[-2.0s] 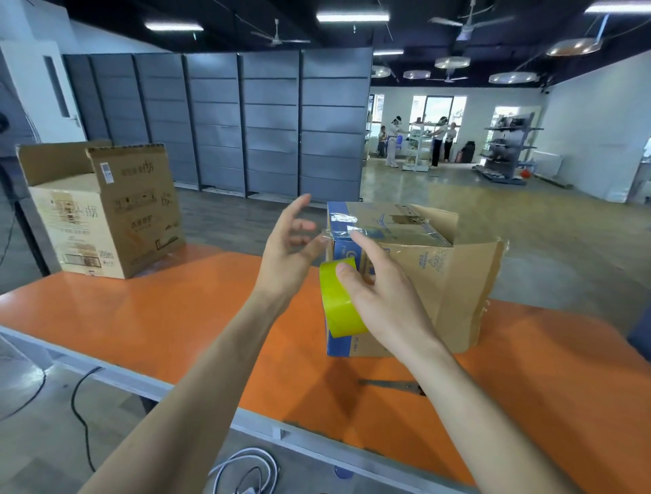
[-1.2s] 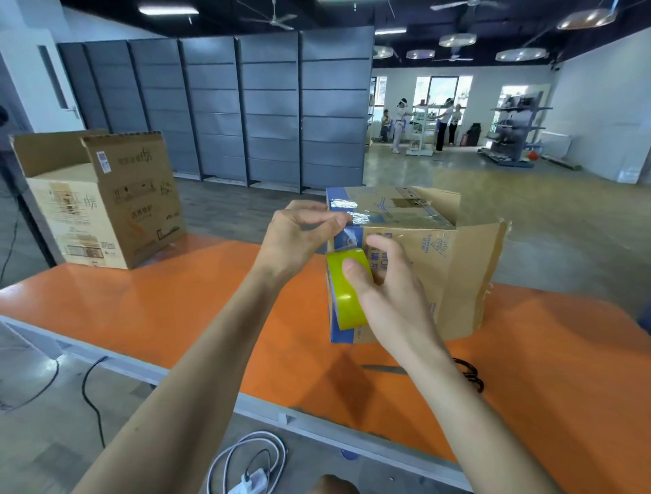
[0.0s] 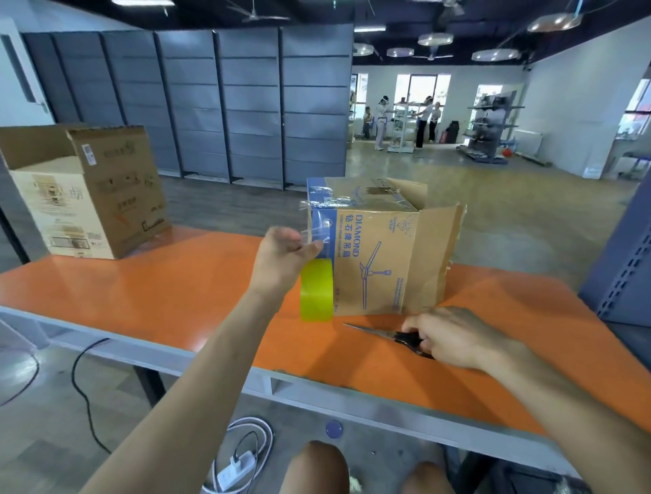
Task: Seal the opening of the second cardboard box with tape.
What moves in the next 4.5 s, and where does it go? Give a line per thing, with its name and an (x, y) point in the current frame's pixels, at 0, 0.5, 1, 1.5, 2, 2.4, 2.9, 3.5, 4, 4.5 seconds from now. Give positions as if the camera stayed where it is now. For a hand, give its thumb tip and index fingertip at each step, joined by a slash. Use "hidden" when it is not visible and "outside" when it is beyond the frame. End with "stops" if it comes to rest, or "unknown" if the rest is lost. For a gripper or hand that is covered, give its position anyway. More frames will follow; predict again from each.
yellow tape roll: (316, 289) (317, 290) (311, 291) (311, 292) (313, 306) (294, 325) (297, 341) (306, 347) stops
black-handled scissors: (399, 337) (403, 259) (383, 239) (403, 320) (397, 329) stops
left hand: (322, 242)/(307, 237) (320, 246)/(321, 250) (321, 239)/(322, 255) (320, 245)/(316, 261) (318, 263)/(316, 274) (304, 272)/(300, 279) (282, 266)/(276, 300) (271, 268)/(265, 292) (283, 228)/(280, 243) (320, 196)/(327, 202)
right hand: (430, 340)/(405, 338) (415, 276)/(395, 266) (393, 256)/(371, 242) (425, 324)/(406, 316) (352, 289)/(341, 275) (285, 323)/(299, 306) (313, 323)/(311, 328) (318, 325)/(319, 333) (326, 287)/(326, 296) (333, 188)/(328, 198)

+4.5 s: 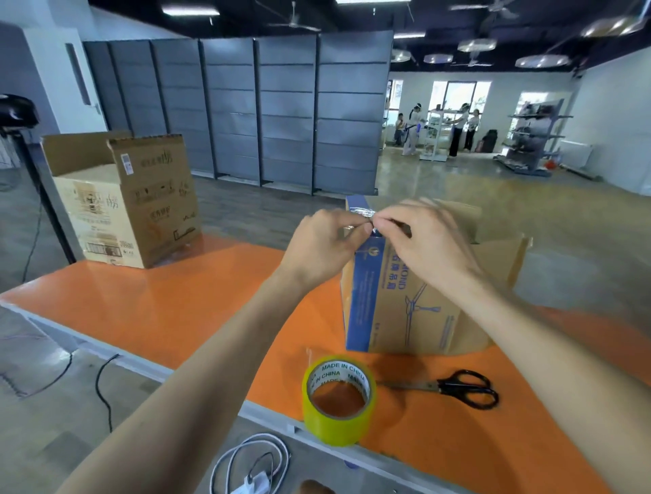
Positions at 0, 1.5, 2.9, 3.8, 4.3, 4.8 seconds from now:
blue-striped cardboard box with taped edge: (422, 280) (422, 280) (422, 280) (428, 280) (423, 277) (345, 253)
left hand: (365, 224)/(372, 231) (361, 251)/(355, 231) (363, 253)/(351, 228) (362, 229)/(374, 225) (352, 232)/(367, 225) (247, 273)/(257, 266)
right hand: (382, 216)/(374, 227) (370, 243)/(368, 227) (375, 241)/(368, 226) (428, 273)/(437, 228) (400, 272)/(392, 227) (422, 300)/(429, 278)

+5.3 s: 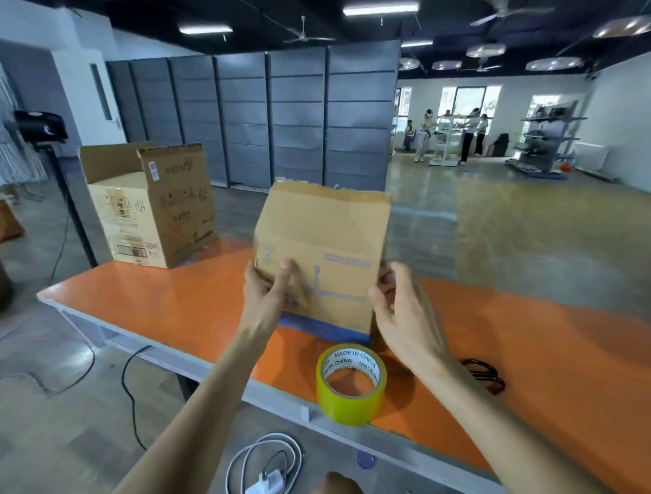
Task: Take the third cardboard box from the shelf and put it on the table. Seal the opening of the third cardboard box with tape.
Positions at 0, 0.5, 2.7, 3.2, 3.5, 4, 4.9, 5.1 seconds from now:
blue-striped cardboard box with taped edge: (321, 265) (307, 262) (239, 230) stops
left hand: (294, 258)/(274, 258) (302, 256)/(245, 229) (423, 302)/(418, 275) outside outside unknown
right hand: (370, 288)/(380, 264) (333, 289)/(352, 253) (443, 328)/(456, 292) outside outside unknown

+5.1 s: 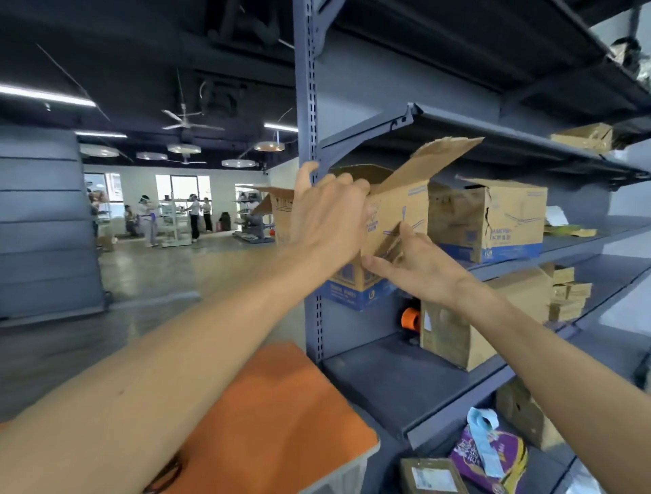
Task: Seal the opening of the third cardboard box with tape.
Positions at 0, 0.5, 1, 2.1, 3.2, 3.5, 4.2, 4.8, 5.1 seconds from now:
blue-striped cardboard box: (351, 239) (180, 298) (99, 400) (60, 414) (31, 424) (37, 418) (56, 416) (56, 382) (59, 390)
left hand: (373, 196)/(365, 196) (179, 307)/(170, 319) (93, 389)/(85, 400) (34, 426)/(34, 429) (23, 427)/(63, 377) (44, 436)/(34, 369) (57, 409)/(24, 366) (51, 371)/(29, 327) (59, 354)/(51, 317)
right hand: (361, 258)/(386, 242) (186, 342)/(218, 320) (133, 413)/(154, 370) (130, 397)/(113, 370) (86, 426)/(68, 394) (90, 423)/(78, 382) (90, 428)/(149, 362) (107, 386)/(124, 372) (102, 415)/(126, 423)

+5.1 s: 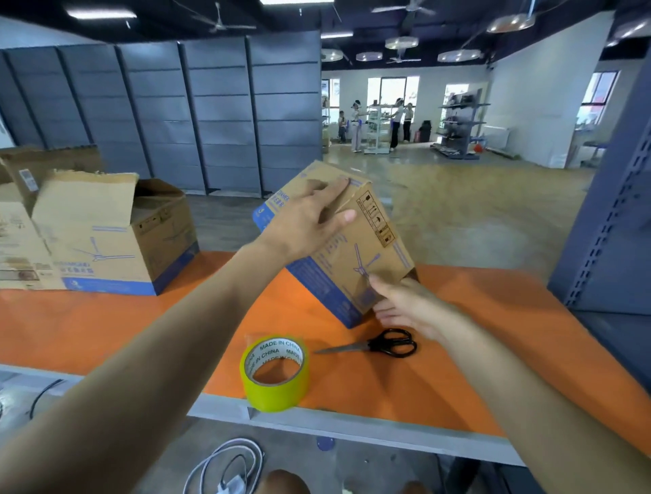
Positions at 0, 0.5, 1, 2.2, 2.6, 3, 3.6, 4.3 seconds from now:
yellow tape roll: (275, 373) (275, 373) (275, 373) (275, 373) (275, 373) (275, 373) (294, 369) (378, 252)
blue-striped cardboard box: (338, 244) (343, 262) (340, 259) (335, 254) (334, 256) stops
left hand: (348, 213)/(341, 180) (376, 230)/(379, 204) (354, 220)/(361, 208) (352, 222)/(353, 205) (351, 227)/(355, 208) (348, 222)/(355, 209) (346, 217)/(354, 211) (348, 220)/(358, 218)
right hand: (366, 276)/(373, 289) (404, 300)/(400, 312) (410, 238)/(408, 217) (387, 227)/(380, 217) (360, 246)/(352, 234) (294, 314)/(284, 309) (300, 345)/(292, 332) (387, 268)/(396, 231)

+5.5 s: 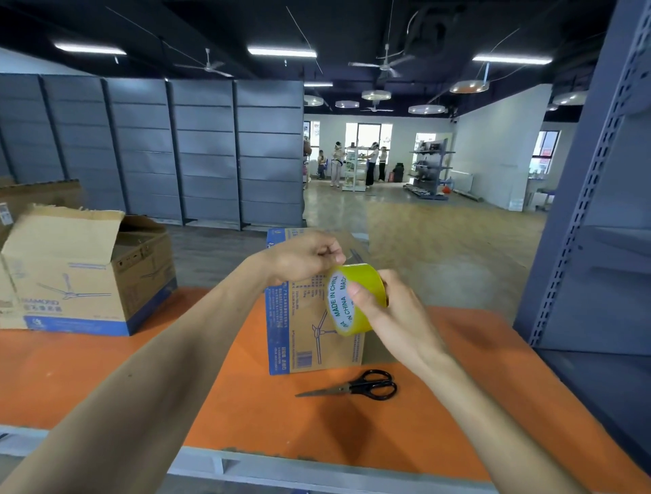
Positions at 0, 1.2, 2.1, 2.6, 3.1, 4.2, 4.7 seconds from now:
yellow tape roll: (356, 298) (369, 328) (374, 306) (373, 307) (374, 310) (374, 307) (372, 314)
left hand: (342, 257)/(340, 266) (356, 257)/(346, 258) (359, 236)/(350, 244) (354, 243)/(350, 248) (341, 256)/(367, 259) (346, 274)/(373, 257) (375, 269)/(376, 257)
right hand: (351, 282)/(361, 285) (355, 290)/(356, 314) (371, 281)/(381, 267) (371, 281)/(381, 266) (368, 285)/(378, 271) (383, 285)/(383, 272) (377, 296)/(382, 282)

